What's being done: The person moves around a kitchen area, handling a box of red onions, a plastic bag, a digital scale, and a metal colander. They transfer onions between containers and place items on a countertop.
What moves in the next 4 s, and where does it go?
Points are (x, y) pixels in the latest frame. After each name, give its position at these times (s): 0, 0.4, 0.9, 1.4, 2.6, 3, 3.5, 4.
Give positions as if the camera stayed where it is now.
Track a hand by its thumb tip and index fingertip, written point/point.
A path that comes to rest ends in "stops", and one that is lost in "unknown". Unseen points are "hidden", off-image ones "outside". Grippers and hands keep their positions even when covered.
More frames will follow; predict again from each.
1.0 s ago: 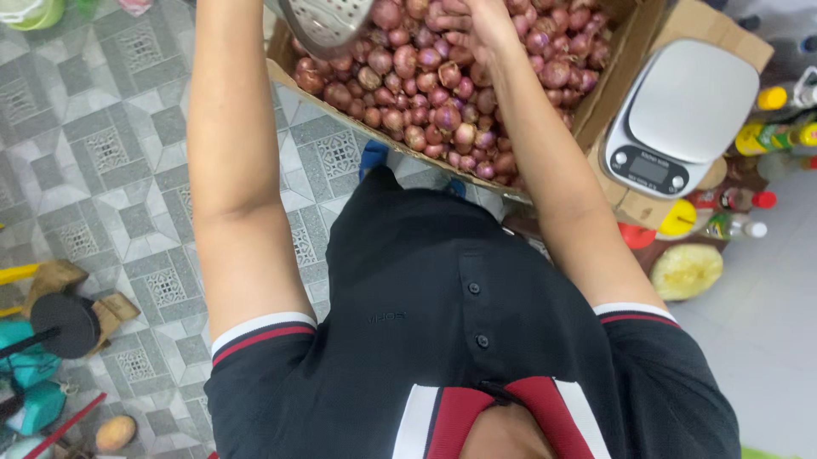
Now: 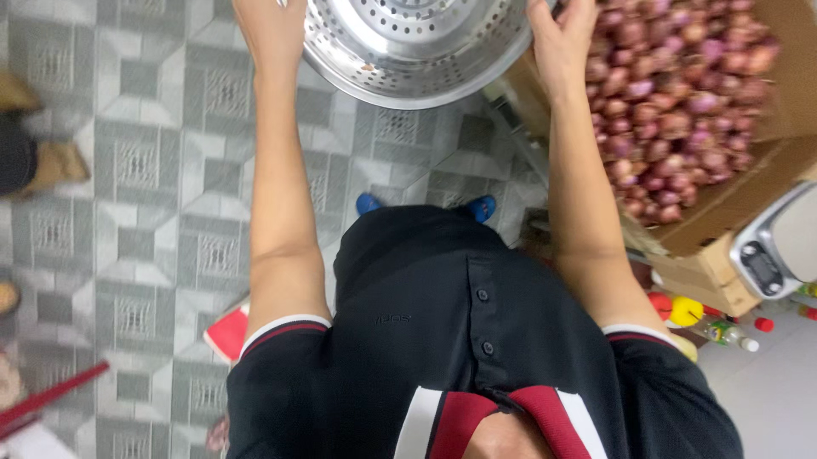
metal colander: (415, 32) (333, 119) (407, 125) (429, 129) (434, 94) stops
left hand: (288, 10)/outside (277, 152)/(239, 136) (372, 175)/(348, 158) (390, 153)/(374, 135) (466, 30)/outside (595, 6)/outside (601, 82)/(666, 33) (588, 69)/(629, 55)
right hand: (532, 3)/(545, 9) (397, 103)/(402, 84) (422, 129)/(437, 123) (432, 131)/(442, 140) (456, 72)/(458, 54) (675, 50)/(701, 30) (618, 128)/(645, 119) (595, 139)/(625, 130)

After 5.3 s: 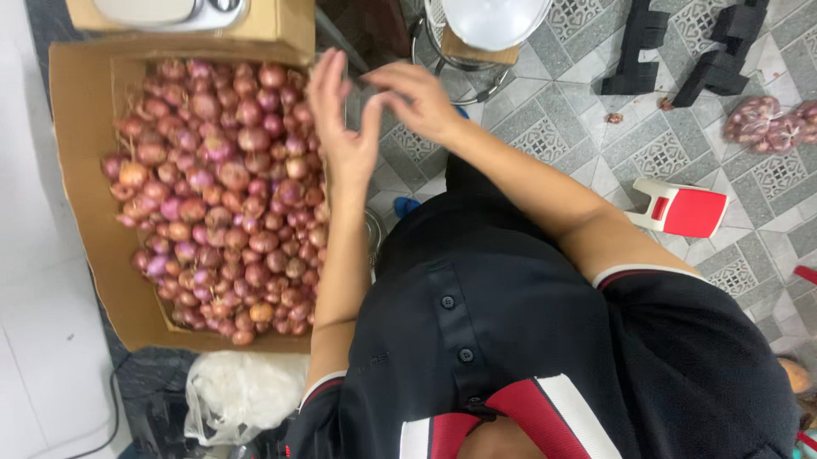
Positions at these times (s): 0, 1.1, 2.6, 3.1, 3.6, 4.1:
steel pot with two handles: (495, 18) (504, 1) (685, 305) (705, 412) outside outside
round metal pot lid: (495, 13) (498, 5) (678, 293) (702, 401) outside outside
left hand: (374, 98)/(339, 60) outside (810, 189)/(765, 215) outside/(809, 374) outside outside
right hand: (387, 97)/(376, 81) (575, 9)/(578, 10) (661, 362)/(658, 355) (653, 452)/(644, 440) outside outside

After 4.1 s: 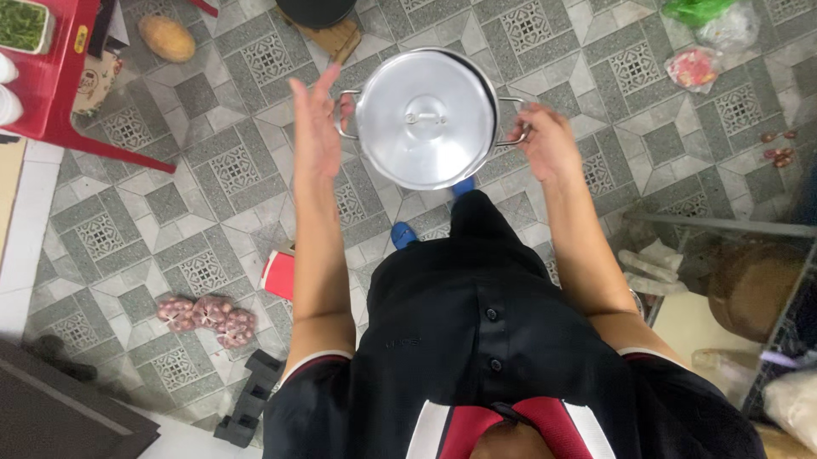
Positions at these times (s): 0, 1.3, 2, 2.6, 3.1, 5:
steel pot with two handles: (428, 119) outside outside outside outside outside
round metal pot lid: (425, 120) outside outside outside outside hidden
left hand: (291, 86)/(338, 67) outside outside outside outside unknown
right hand: (527, 114)/(526, 106) outside outside outside outside outside

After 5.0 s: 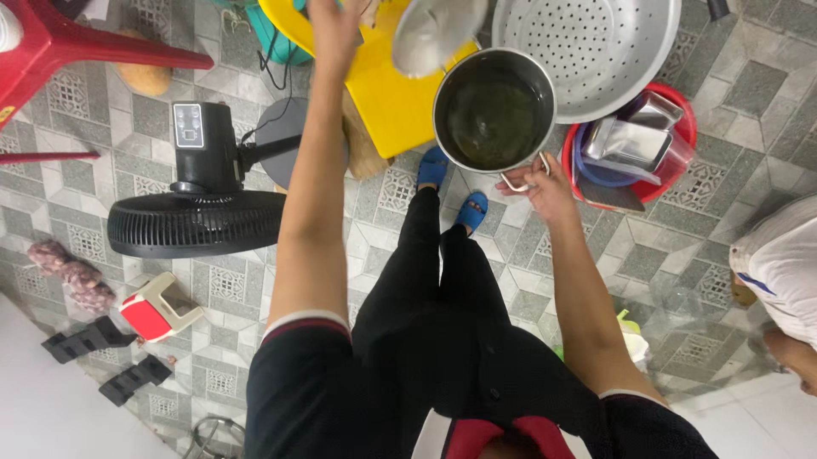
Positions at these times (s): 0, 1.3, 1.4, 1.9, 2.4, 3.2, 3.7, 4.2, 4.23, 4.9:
steel pot with two handles: (494, 111) (465, 105) (447, 107) (435, 108) (441, 107) (432, 85) stops
round metal pot lid: hidden (357, 164) (354, 172) (354, 172) (354, 172) (359, 177) (345, 163) (399, 143) (398, 140) (397, 50)
right hand: (529, 175)/(534, 162) (499, 155)/(501, 140) (482, 143)/(484, 131) (469, 124)/(471, 115) (475, 117)/(471, 107) (421, 200)/(420, 199) (425, 190)/(420, 190) (422, 201)/(445, 147) (421, 207)/(442, 152) (467, 111)/(476, 81)

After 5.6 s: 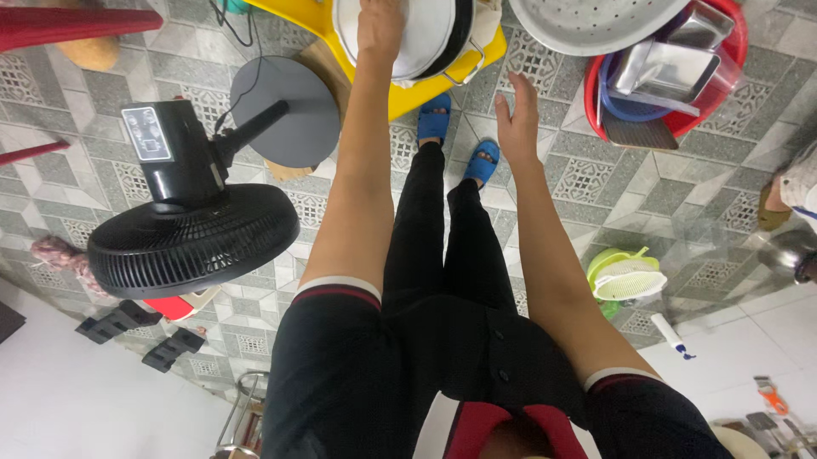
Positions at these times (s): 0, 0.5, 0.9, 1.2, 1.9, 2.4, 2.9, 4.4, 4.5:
round metal pot lid: (400, 30) (404, 28) (407, 50) (418, 79) (418, 79) hidden hidden hidden hidden
right hand: (500, 98)/(512, 74) (510, 108)/(516, 88) (513, 134)/(515, 115) (491, 194)/(486, 178) (323, 410)/(312, 405) outside outside outside outside

